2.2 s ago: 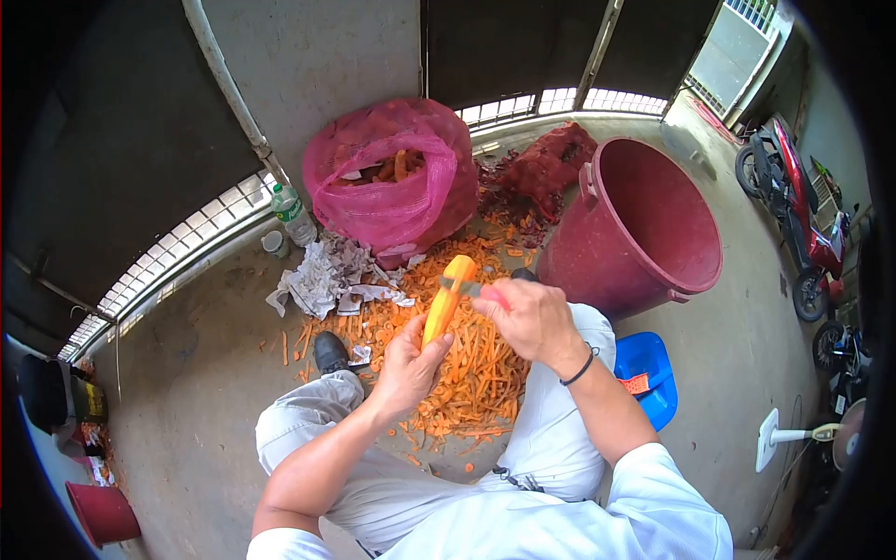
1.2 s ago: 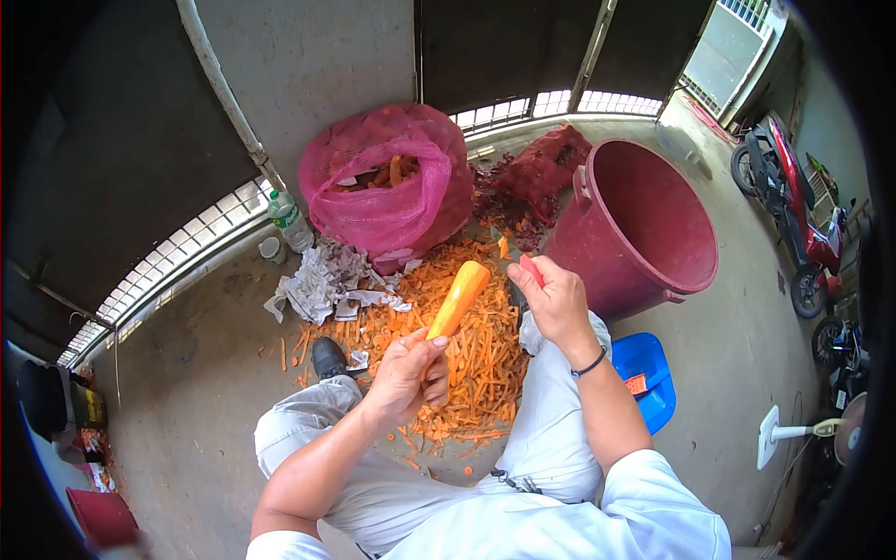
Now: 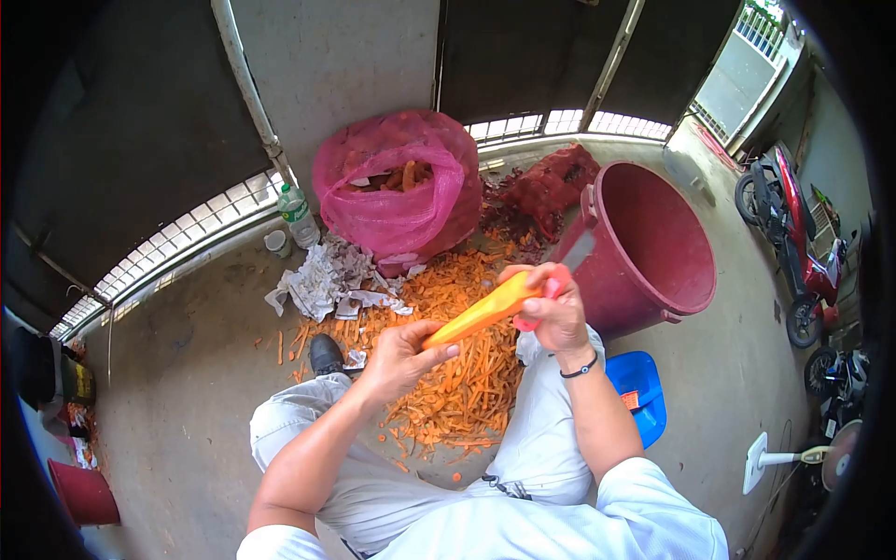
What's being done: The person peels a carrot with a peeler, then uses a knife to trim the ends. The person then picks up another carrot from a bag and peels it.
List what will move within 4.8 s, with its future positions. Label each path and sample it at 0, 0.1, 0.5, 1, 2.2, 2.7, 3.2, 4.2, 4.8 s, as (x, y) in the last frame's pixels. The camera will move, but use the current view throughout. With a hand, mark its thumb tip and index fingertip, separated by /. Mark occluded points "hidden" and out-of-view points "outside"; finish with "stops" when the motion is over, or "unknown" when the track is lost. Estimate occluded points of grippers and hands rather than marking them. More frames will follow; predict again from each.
peeled tapered carrot: (484, 311) (519, 290) (625, 268) (671, 268) hidden hidden hidden hidden hidden
knife with pink-red handle: (550, 290) (596, 270) (684, 285) (698, 288) (634, 379) hidden hidden hidden hidden
orange Y-shaped peeler: (630, 400) (630, 400) (630, 400) (630, 400) (622, 402) (590, 270) (471, 302) (488, 265) (493, 266)
left hand: (456, 350)/(453, 339) (441, 337)/(439, 342) (445, 340)/(434, 347) (447, 367)/(438, 347) (429, 361)/(421, 340) (412, 339)/(404, 313) (385, 201)/(386, 191) (394, 130)/(387, 127) (400, 144)/(386, 125)
right hand: (526, 306)/(533, 283) (569, 292)/(576, 268) (663, 295)/(679, 278) (683, 277)/(691, 272) (627, 408)/(626, 395) (580, 291)/(584, 260) (486, 317)/(483, 306) (503, 303)/(499, 284) (506, 301)/(504, 285)

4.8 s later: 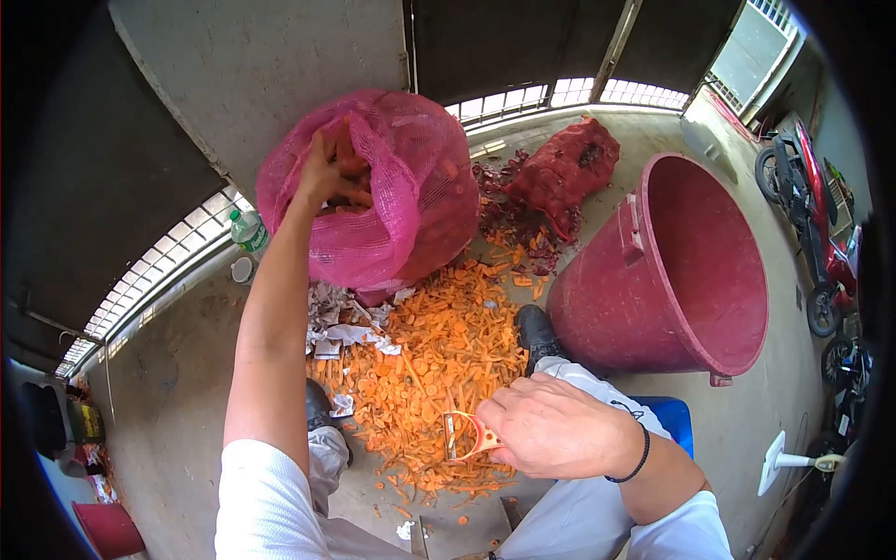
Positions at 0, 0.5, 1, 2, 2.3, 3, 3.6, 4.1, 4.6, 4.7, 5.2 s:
orange Y-shaped peeler: (476, 437) (483, 439) (487, 448) (480, 453) (488, 452) (494, 439) (536, 530) (470, 519) outside outside outside
forked two-pronged carrot: hidden hidden hidden (338, 194) (341, 193) (319, 173) (411, 411) (344, 427) (355, 437) (363, 451) (385, 471)
left hand: (350, 151)/(331, 125) (358, 210)/(346, 185) (333, 216)/(333, 210) (331, 183)/(325, 180) (331, 182)/(324, 179) (307, 162)/(284, 113) (347, 391)/(386, 361) (310, 406)/(357, 400) (322, 413)/(354, 408) (337, 428)/(371, 426) (367, 449)/(392, 448)
right hand: (503, 448)/(502, 418) (502, 454)/(502, 423) (508, 459)/(504, 426) (503, 457)/(500, 425) (506, 458)/(503, 426) (497, 437)/(497, 407) (432, 485)/(447, 424) (443, 442)/(446, 406) (429, 502)/(415, 484) (434, 505)/(426, 488) (448, 523)/(439, 508)

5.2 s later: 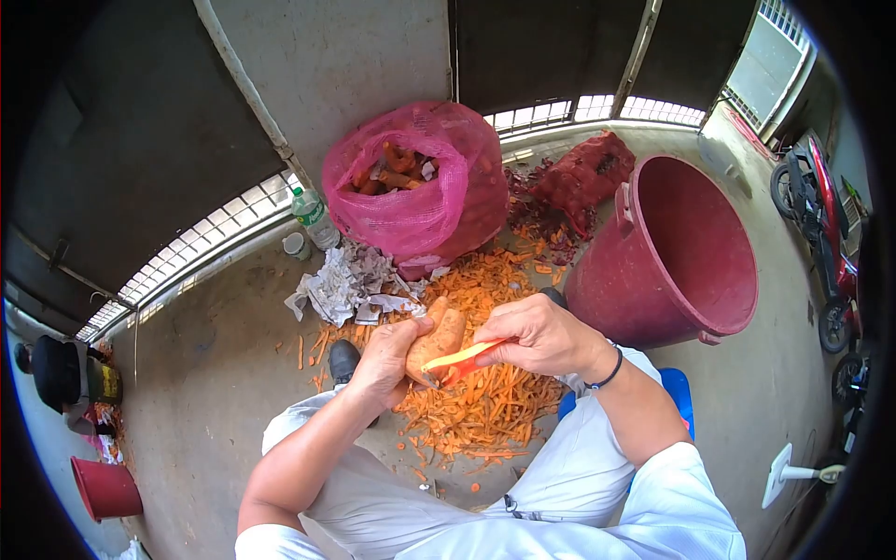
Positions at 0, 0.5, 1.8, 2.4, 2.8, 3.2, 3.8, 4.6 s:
orange Y-shaped peeler: (466, 357) (481, 333) (464, 363) (523, 267) (460, 352) (527, 264) (459, 357) (452, 358)
forked two-pronged carrot: (435, 342) (413, 339) (432, 360) (429, 355) (429, 351) (446, 380) (428, 353) (429, 349)
left hand: (427, 318)/(442, 326) (395, 321)/(423, 324) (425, 339)/(448, 349) (409, 326)/(444, 336) (403, 318)/(440, 330) (424, 340)/(457, 351) (402, 327)/(435, 329) (407, 331)/(429, 330)
right hand: (484, 364)/(478, 349) (493, 340)/(495, 325) (476, 359)/(471, 344) (535, 261)/(541, 249) (469, 353)/(471, 330) (532, 258)/(539, 247) (465, 355)/(470, 336) (459, 358)/(460, 336)

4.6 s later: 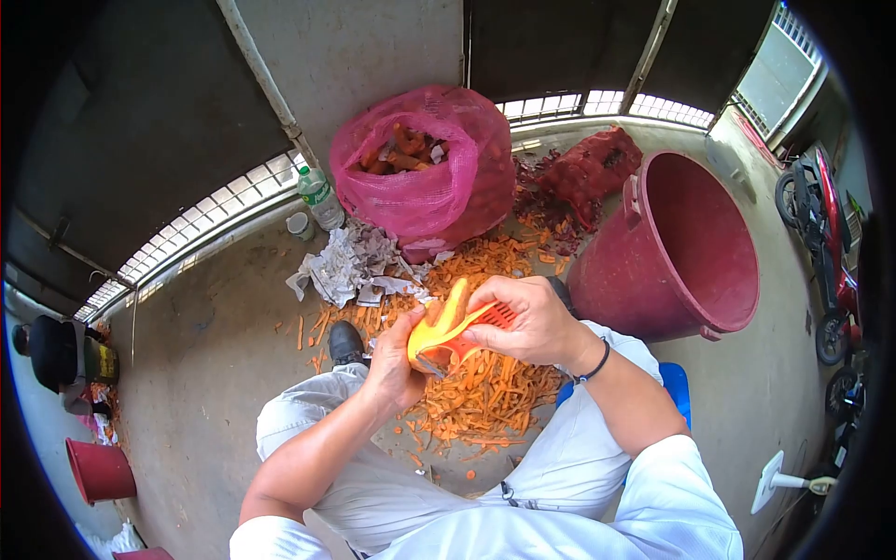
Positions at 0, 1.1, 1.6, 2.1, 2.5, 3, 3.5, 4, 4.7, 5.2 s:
orange Y-shaped peeler: (463, 333) (469, 326) (482, 321) (533, 249) (469, 344) (555, 230) (464, 345) (542, 237) (466, 335) (492, 296)
forked two-pronged carrot: (437, 326) (449, 337) (437, 329) (449, 362) (440, 340) (448, 357) (442, 340) (442, 346) (447, 333) (448, 345)
left hand: (415, 307)/(437, 307) (432, 317)/(450, 322) (425, 315)/(452, 319) (437, 340)/(461, 347) (425, 317)/(459, 331) (435, 331)/(474, 347) (424, 317)/(460, 328) (420, 317)/(467, 320) (419, 315)/(457, 327) (426, 325)/(460, 326)
right hand: (470, 333)/(472, 311) (481, 323)/(486, 301) (490, 324)/(493, 303) (540, 243)/(546, 233) (477, 344)/(479, 321) (564, 229)/(567, 222) (468, 344)/(470, 321) (548, 236)/(556, 227) (476, 333)/(474, 311) (502, 296)/(507, 280)

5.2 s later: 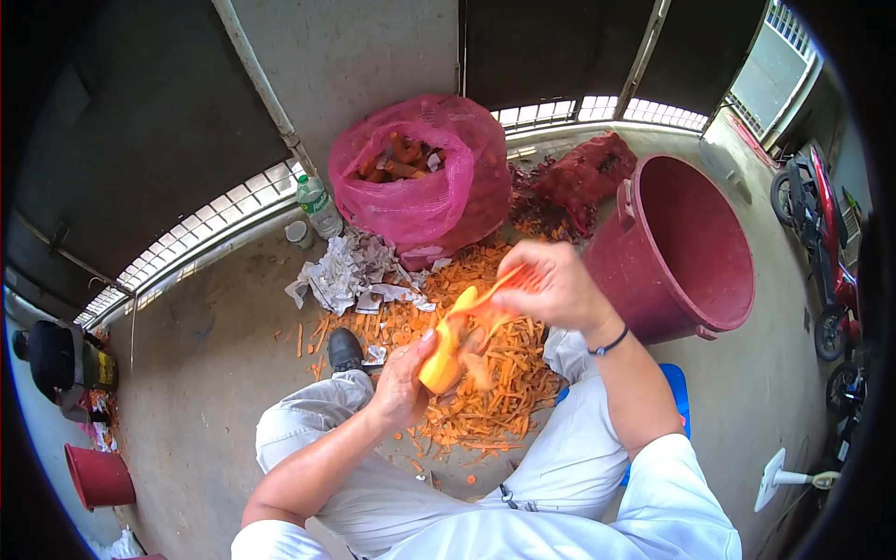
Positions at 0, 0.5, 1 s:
orange Y-shaped peeler: (489, 298) (498, 285) (450, 342)
forked two-pronged carrot: (447, 347) (434, 332) (422, 330)
left hand: (426, 327)/(459, 329) (401, 315)/(441, 319) (405, 316)/(432, 315)
right hand: (498, 298)/(503, 282) (509, 281)/(515, 266) (456, 344)/(464, 322)

